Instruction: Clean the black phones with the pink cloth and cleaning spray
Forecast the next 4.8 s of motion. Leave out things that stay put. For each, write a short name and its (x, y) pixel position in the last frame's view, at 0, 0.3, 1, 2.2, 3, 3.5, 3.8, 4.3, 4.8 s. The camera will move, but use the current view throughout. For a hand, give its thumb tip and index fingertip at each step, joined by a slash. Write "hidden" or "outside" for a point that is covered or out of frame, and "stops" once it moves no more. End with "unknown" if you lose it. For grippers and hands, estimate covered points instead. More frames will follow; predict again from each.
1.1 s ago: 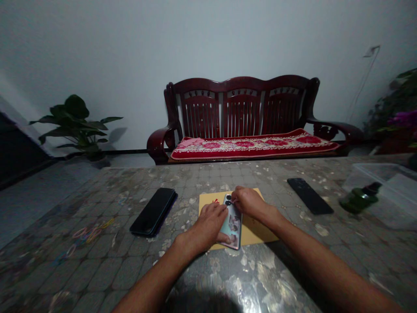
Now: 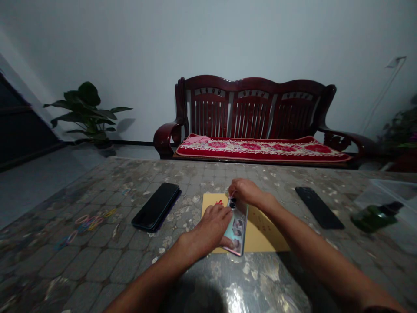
phone with light blue patterned back: (236, 226) (236, 227) (235, 227) (235, 226) (236, 222) (238, 221) (236, 220) (229, 216) (227, 217)
small pink cloth: (233, 195) (230, 200) (242, 217) (231, 224) (240, 204) (242, 204) (248, 197) (243, 198) (238, 203)
left hand: (233, 250)/(235, 219) (234, 249)/(236, 219) (233, 250)/(235, 218) (233, 250)/(236, 219) (248, 251)/(236, 221) (235, 256)/(237, 223) (227, 249)/(235, 225) (224, 232)/(233, 215) (226, 225)/(229, 210)
right hand: (234, 195)/(231, 198) (231, 200)/(229, 204) (248, 218)/(240, 217) (237, 231)/(230, 232) (241, 205)/(238, 205) (242, 205)/(237, 205) (245, 197)/(242, 198) (245, 200)/(240, 200) (240, 208)/(234, 207)

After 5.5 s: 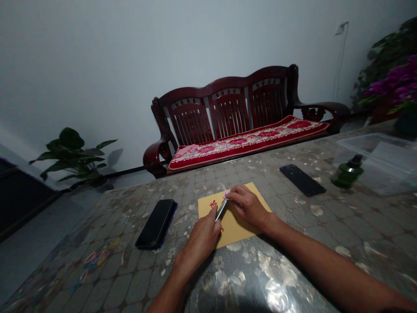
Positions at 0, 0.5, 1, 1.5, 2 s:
phone with light blue patterned back: (220, 212) (219, 204) (225, 214) (230, 216) hidden
small pink cloth: (227, 194) (230, 189) (244, 181) (240, 191) (240, 192)
left hand: (218, 221)/(221, 207) (214, 215)/(215, 212) (223, 212)/(225, 213) (231, 219)/(231, 211) unknown
right hand: (230, 201)/(223, 200) (235, 191)/(227, 190) (242, 182)/(239, 182) (238, 190)/(234, 191) (238, 191)/(234, 192)

